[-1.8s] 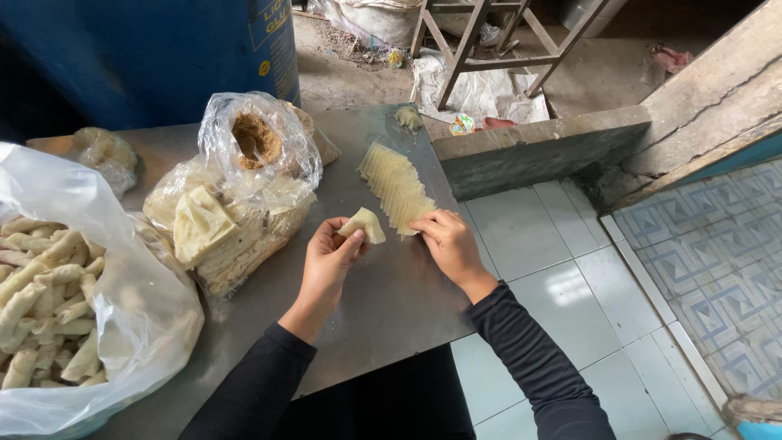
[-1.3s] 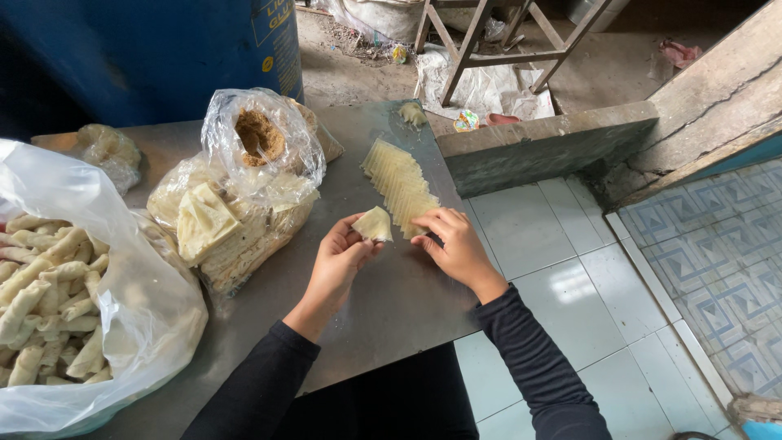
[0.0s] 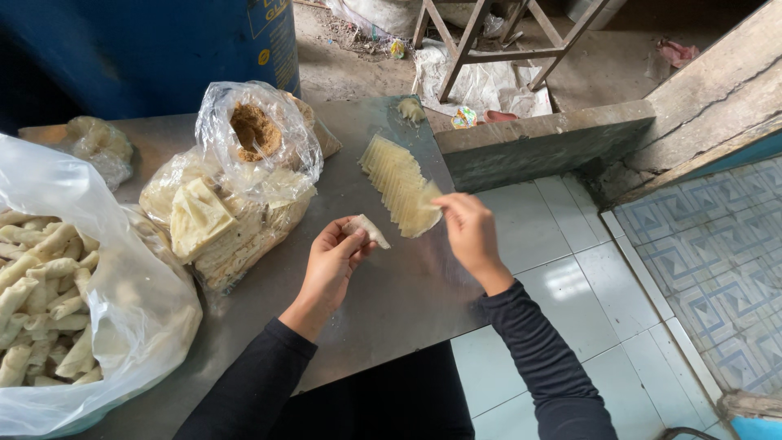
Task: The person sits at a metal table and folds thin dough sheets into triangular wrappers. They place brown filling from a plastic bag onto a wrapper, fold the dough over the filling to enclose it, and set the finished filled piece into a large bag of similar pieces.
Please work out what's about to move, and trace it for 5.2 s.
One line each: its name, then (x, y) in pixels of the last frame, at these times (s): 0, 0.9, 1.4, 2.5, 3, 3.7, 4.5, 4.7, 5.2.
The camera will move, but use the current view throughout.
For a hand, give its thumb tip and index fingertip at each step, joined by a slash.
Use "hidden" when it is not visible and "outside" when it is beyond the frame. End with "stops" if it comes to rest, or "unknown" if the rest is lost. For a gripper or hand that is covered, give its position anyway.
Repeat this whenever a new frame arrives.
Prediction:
small triangular dough scrap: (370, 231) (394, 241) (346, 193) (323, 207) stops
left hand: (359, 229)/(363, 220) (385, 241)/(390, 231) (333, 189)/(334, 184) (420, 219)/(379, 184) (424, 225)/(381, 185) (416, 225)/(376, 188) stops
right hand: (447, 209)/(439, 203) (419, 236)/(402, 234) (422, 201)/(420, 195) (415, 122)/(405, 118) (447, 209)/(423, 196) (440, 202)/(405, 194) (432, 182)/(392, 192) (425, 167)/(385, 176) (418, 127)/(400, 118)

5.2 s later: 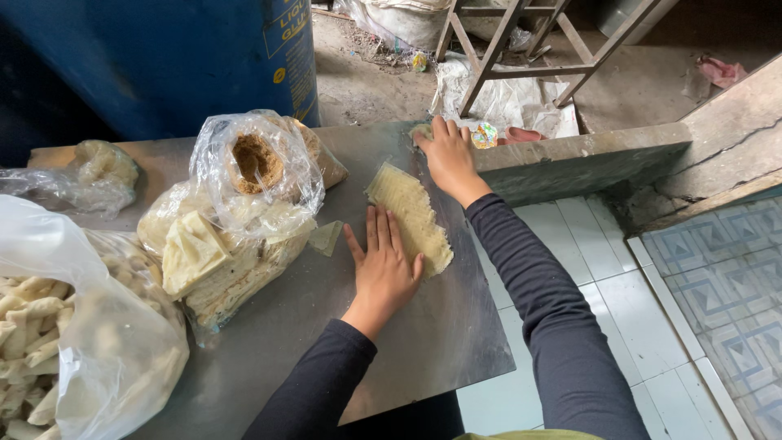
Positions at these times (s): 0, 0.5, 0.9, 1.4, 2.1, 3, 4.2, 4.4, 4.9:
left hand: (421, 254)/(385, 212) (422, 249)/(385, 211) (421, 248)/(385, 211) (423, 250)/(387, 211) (428, 248)/(388, 213) (421, 240)/(383, 208) (420, 237)/(384, 203) (406, 235)/(387, 198) (408, 260)/(393, 249)
right hand: (434, 149)/(416, 138) (445, 214)/(404, 205) (443, 197)/(410, 186) (439, 190)/(395, 202) (440, 136)/(418, 125) (429, 173)/(403, 168) (446, 172)/(425, 155) (464, 184)/(446, 182) (458, 260)/(428, 247)

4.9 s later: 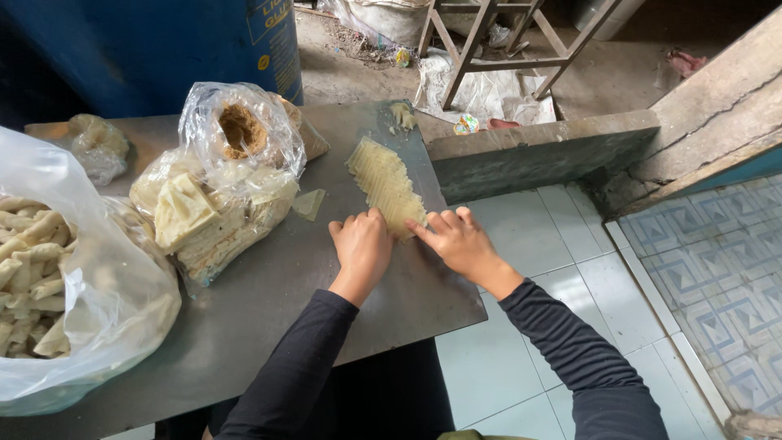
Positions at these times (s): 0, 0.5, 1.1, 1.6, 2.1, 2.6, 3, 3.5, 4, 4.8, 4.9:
triangular dough wrapper: hidden hidden hidden hidden (379, 226) (296, 279) (272, 295) (272, 295) (272, 295) (298, 268) (292, 267)
triangular dough wrapper: hidden hidden hidden hidden (379, 226) (296, 279) (272, 295) (272, 295) (272, 295) (297, 267) (292, 265)
triangular dough wrapper: hidden (402, 218) (422, 190) (444, 195) (446, 206) (364, 246) (351, 258) (362, 261) (328, 273) stops
triangular dough wrapper: hidden (401, 219) (419, 192) (440, 198) (445, 209) (357, 253) (340, 266) (382, 241) (347, 317) (310, 333) (310, 333)
left hand: (391, 237)/(376, 227) (392, 213)/(393, 215) (399, 226)/(389, 211) (398, 218)/(389, 216) (369, 224)/(363, 214) (291, 271)/(286, 272) (304, 277)/(305, 260) (357, 275)/(366, 259) (289, 291)/(285, 270) (307, 276)/(297, 254) (303, 271)/(295, 246)
right hand: (438, 233)/(410, 222) (408, 225)/(412, 217) (438, 178)/(436, 175) (458, 184)/(455, 180) (456, 196)/(454, 193) (383, 244)/(382, 239) (383, 251)/(381, 243) (418, 213)/(415, 209) (388, 303)/(394, 294) (326, 253)/(325, 251) (321, 261)/(323, 259)

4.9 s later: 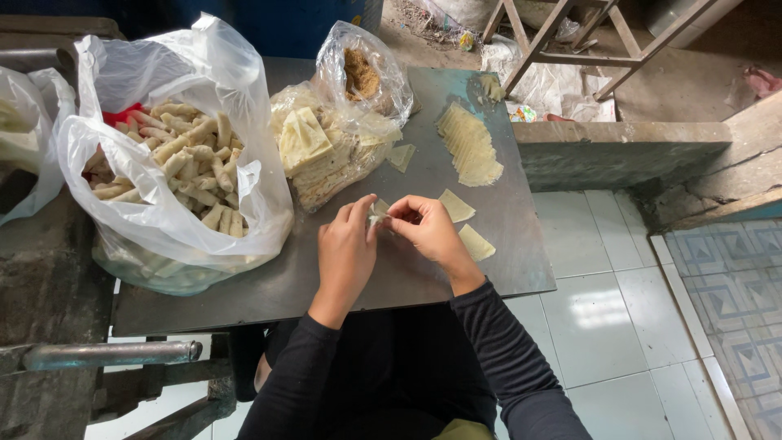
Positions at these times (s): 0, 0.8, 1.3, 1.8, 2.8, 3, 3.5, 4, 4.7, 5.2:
triangular dough wrapper: (380, 213) (388, 250) (392, 262) stops
small clear plastic spoon: hidden hidden hidden hidden hidden (386, 72) (389, 79) (431, 101) (404, 213) (403, 216)
left hand: (374, 224)/(371, 199) (360, 229)/(357, 219) (359, 229)/(354, 221) (342, 243)/(350, 210) (348, 242)/(356, 219) (348, 241)/(355, 218) (365, 233)/(351, 224) (361, 237)/(356, 226) (363, 237)/(358, 224) (362, 237)/(364, 221)
right hand: (388, 220)/(389, 218) (391, 264)/(383, 254) (413, 147)/(423, 121) (371, 89)/(371, 84) (376, 69)/(372, 69) (386, 59)/(381, 60) (407, 66)/(396, 70) (479, 97)/(469, 95) (435, 206)/(424, 206) (433, 210)/(424, 210)

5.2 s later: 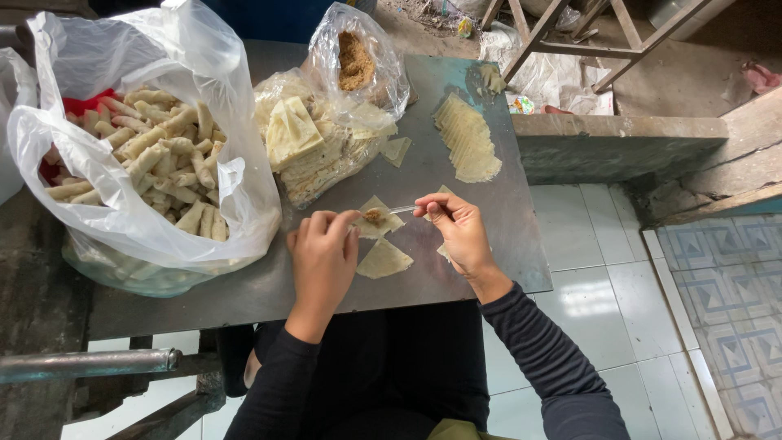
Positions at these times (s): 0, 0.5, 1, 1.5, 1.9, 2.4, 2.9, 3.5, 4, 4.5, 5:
small clear plastic spoon: (397, 210) (401, 209) (409, 245) (414, 260) (437, 168) hidden hidden hidden hidden hidden hidden
left hand: (355, 232)/(357, 216) (358, 234)/(370, 217) (360, 278)/(349, 267) (361, 271)/(353, 268) (368, 268)/(351, 263) (362, 271)/(352, 271) (372, 268)/(375, 262) (374, 258)/(374, 259) (378, 262)/(376, 257) (379, 263)/(369, 262) (378, 256)/(372, 256)
right hand: (428, 205)/(419, 204) (433, 202)/(422, 202) (444, 233)/(432, 232) (447, 262)/(440, 262) (483, 183)/(473, 175) (410, 235)/(414, 223) (394, 268)/(399, 256) (394, 270)/(386, 259) (391, 264)/(394, 255) (389, 259)/(398, 258) (389, 253)/(394, 251)

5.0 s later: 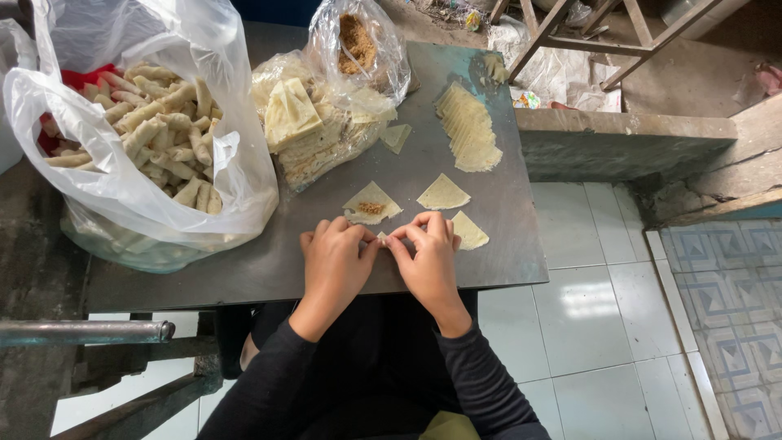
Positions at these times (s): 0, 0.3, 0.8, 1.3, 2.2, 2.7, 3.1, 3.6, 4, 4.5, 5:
triangular dough wrapper: (382, 241) (383, 241) (381, 241) (349, 172) hidden hidden hidden hidden hidden hidden hidden
triangular dough wrapper: (371, 204) (371, 204) (371, 204) (371, 204) (375, 203) (376, 203) (376, 197) (375, 196) (373, 193) stops
left hand: (376, 244)/(370, 244) (373, 249)/(374, 243) (371, 233)/(360, 221) (343, 183)/(330, 190) (349, 203)/(350, 201) (370, 210)/(371, 193) (366, 205)/(368, 205) (365, 202)/(364, 202) (375, 196)/(363, 185) (367, 193)/(357, 194) (369, 188)/(364, 188)
right hand: (387, 241)/(393, 239) (390, 244)/(390, 239) (385, 231)/(398, 223) (416, 198)/(427, 192) (394, 204)/(400, 198) (388, 208)/(388, 195) (379, 214)/(375, 204) (380, 218)/(377, 205) (380, 195)/(385, 187) (380, 193)/(386, 191) (379, 188)/(385, 186)

